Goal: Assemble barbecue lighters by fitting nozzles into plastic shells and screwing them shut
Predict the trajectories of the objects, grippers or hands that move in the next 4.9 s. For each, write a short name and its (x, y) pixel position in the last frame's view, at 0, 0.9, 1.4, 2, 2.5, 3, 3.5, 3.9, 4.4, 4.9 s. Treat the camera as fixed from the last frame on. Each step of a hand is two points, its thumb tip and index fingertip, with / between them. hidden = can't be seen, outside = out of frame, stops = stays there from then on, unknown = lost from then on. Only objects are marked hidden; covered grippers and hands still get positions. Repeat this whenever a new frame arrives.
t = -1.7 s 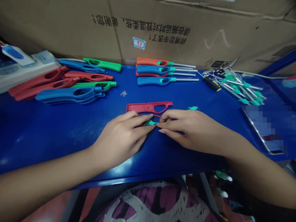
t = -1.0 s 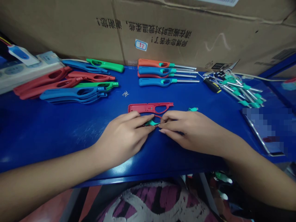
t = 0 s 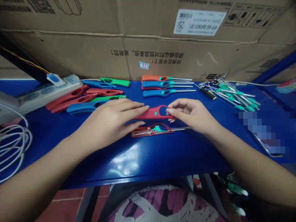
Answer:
red lighter body with metal nozzle: (154, 130) (152, 132) (152, 132) (152, 131) (154, 125) (155, 118) (156, 115) (157, 115) (154, 129) (154, 120)
red shell cover half: (151, 113) (150, 130) (150, 129) (150, 128) (153, 123) (152, 116) (153, 114) (153, 114) (152, 128) (151, 120)
left hand: (142, 122)/(149, 110) (140, 136)/(144, 130) (141, 136)/(142, 130) (143, 135)/(140, 131) (149, 128)/(147, 124) (148, 125)/(147, 117) (144, 121)/(146, 113) (145, 121)/(146, 107) (152, 137)/(143, 132) (145, 128)/(141, 123)
right hand: (167, 111)/(168, 111) (158, 136)/(155, 125) (159, 134)/(155, 124) (160, 133)/(156, 123) (162, 127)/(161, 124) (166, 120)/(165, 117) (168, 117)/(169, 114) (170, 114)/(173, 117) (163, 131)/(157, 128) (170, 121)/(164, 117)

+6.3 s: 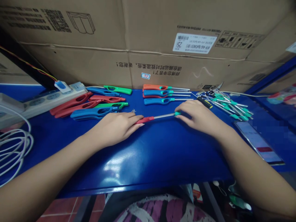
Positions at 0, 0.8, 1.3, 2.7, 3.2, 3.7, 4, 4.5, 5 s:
red lighter body with metal nozzle: (142, 120) (150, 127) (151, 129) (163, 130) (161, 132) (162, 133) (163, 133) (166, 132) (166, 132)
red shell cover half: (140, 121) (146, 128) (147, 129) (157, 130) (156, 132) (158, 133) (158, 133) (162, 132) (162, 132)
small teal nozzle collar: (178, 114) (167, 124) (165, 126) (179, 126) hidden hidden hidden (185, 129) (185, 129)
black and yellow screwdriver: (205, 102) (205, 102) (205, 102) (214, 94) (163, 111) (157, 115) (165, 108) (179, 104) (178, 106)
tiny silver screw: hidden hidden hidden hidden hidden hidden (136, 105) (142, 112) (143, 117)
left hand: (143, 125)/(143, 118) (147, 133)/(151, 125) (144, 133)/(145, 129) (146, 134)/(151, 127) (150, 139)/(154, 131) (150, 139)/(154, 129) (151, 139)/(155, 129) (145, 115)/(150, 116) (145, 115)/(147, 115)
right hand: (177, 116)/(176, 113) (166, 127)/(164, 124) (165, 129)/(163, 124) (209, 95)/(213, 95) (165, 114)/(165, 108) (161, 121)/(160, 113) (168, 114)/(170, 108) (186, 103)/(186, 104) (183, 105)/(183, 105)

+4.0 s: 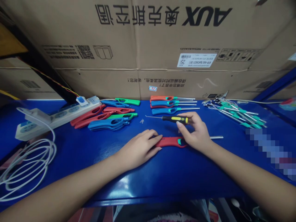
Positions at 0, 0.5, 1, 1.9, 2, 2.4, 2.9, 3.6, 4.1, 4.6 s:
black and yellow screwdriver: (175, 118) (188, 114) (187, 116) (189, 118) (189, 118) (189, 118) (190, 117) (176, 133) (183, 116) (181, 120)
tiny silver screw: (146, 116) (153, 122) (154, 127) (161, 141) (161, 141) (161, 142) (164, 143) (163, 141) (163, 139) (163, 141)
left hand: (161, 148)/(164, 138) (156, 125)/(160, 126) (156, 124)/(157, 125) (165, 144)/(162, 143) (165, 144)/(162, 143) (165, 144)/(162, 143) (165, 145)/(164, 147) (168, 157)/(170, 158) (163, 151)/(166, 134) (162, 150)/(166, 138)
right hand: (177, 123)/(179, 118) (194, 113)/(194, 114) (191, 115)/(191, 115) (194, 111)/(191, 109) (194, 111)/(191, 109) (193, 111)/(191, 110) (189, 114)/(190, 110) (168, 147)/(166, 118) (174, 123)/(183, 98) (173, 127)/(179, 102)

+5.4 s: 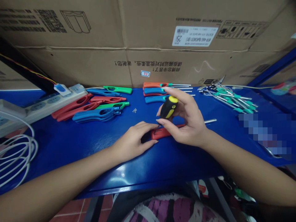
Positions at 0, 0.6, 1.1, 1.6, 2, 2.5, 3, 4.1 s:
red lighter body with metal nozzle: (164, 132) (169, 134) (167, 137) (173, 135) (171, 135) (168, 138) (172, 135) (172, 135)
red shell cover half: (162, 133) (167, 135) (165, 138) (170, 135) (168, 136) (166, 138) (169, 135) (169, 135)
black and yellow screwdriver: (168, 109) (170, 120) (166, 120) (170, 115) (168, 114) (176, 122) (171, 116) (169, 117)
tiny silver screw: (156, 133) (157, 136) (161, 137) (161, 137) (160, 138) stops
left hand: (157, 141)/(160, 129) (160, 144)/(159, 137) (161, 146)/(159, 140) stops
right hand: (161, 122)/(166, 88) (167, 126)/(155, 108) (165, 129)/(150, 108) (173, 117)/(159, 96) (174, 114)/(157, 97) (166, 130)/(160, 110) (181, 114)/(161, 100) (170, 119)/(159, 104)

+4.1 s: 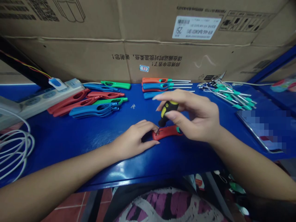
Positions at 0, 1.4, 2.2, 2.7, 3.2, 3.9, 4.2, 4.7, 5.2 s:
red lighter body with metal nozzle: (170, 131) (169, 132) (171, 131) (170, 131) (170, 131) (169, 133) (166, 134) (168, 132) (165, 96)
red shell cover half: (167, 131) (167, 132) (168, 131) (168, 131) (168, 132) (167, 133) (164, 134) (162, 132) (159, 96)
small teal nozzle collar: hidden hidden hidden hidden hidden hidden hidden (186, 127) (182, 93)
black and yellow screwdriver: (167, 112) (168, 115) (169, 112) (168, 118) (171, 117) (164, 123) (167, 124) (247, 50) (232, 75)
left hand: (160, 143)/(158, 135) (160, 143)/(159, 136) (160, 143)/(159, 135) (160, 143)/(159, 135) (160, 143)/(159, 135) (160, 142)/(159, 135) (160, 142)/(157, 136) (151, 143)/(156, 129) (152, 101)/(151, 98)
right hand: (168, 113)/(157, 99) (166, 121)/(155, 104) (174, 111)/(158, 97) (171, 120)/(155, 108) (169, 121)/(155, 107) (168, 123)/(152, 118) (163, 125)/(151, 117) (236, 57)/(235, 41) (221, 75)/(218, 72)

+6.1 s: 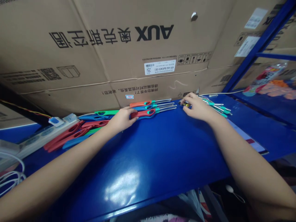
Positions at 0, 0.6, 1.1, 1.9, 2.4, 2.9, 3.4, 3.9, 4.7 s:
black and yellow screwdriver: (186, 104) (185, 110) (184, 113) (181, 111) stops
green lighter shell: (106, 113) (106, 113) (106, 113) (110, 113) (111, 110) (112, 108) (140, 165) (144, 143) (144, 145)
left hand: (139, 117)/(138, 115) (138, 117)/(137, 112) (136, 117)/(136, 114) (114, 113)/(112, 112) unknown
right hand: (184, 107)/(180, 106) (185, 115)/(180, 114) (185, 116)/(180, 116) (178, 107)/(176, 102) (176, 107)/(172, 104) (167, 114)/(162, 111) (151, 149)/(148, 146) (154, 138)/(156, 138) (153, 150)/(154, 139)

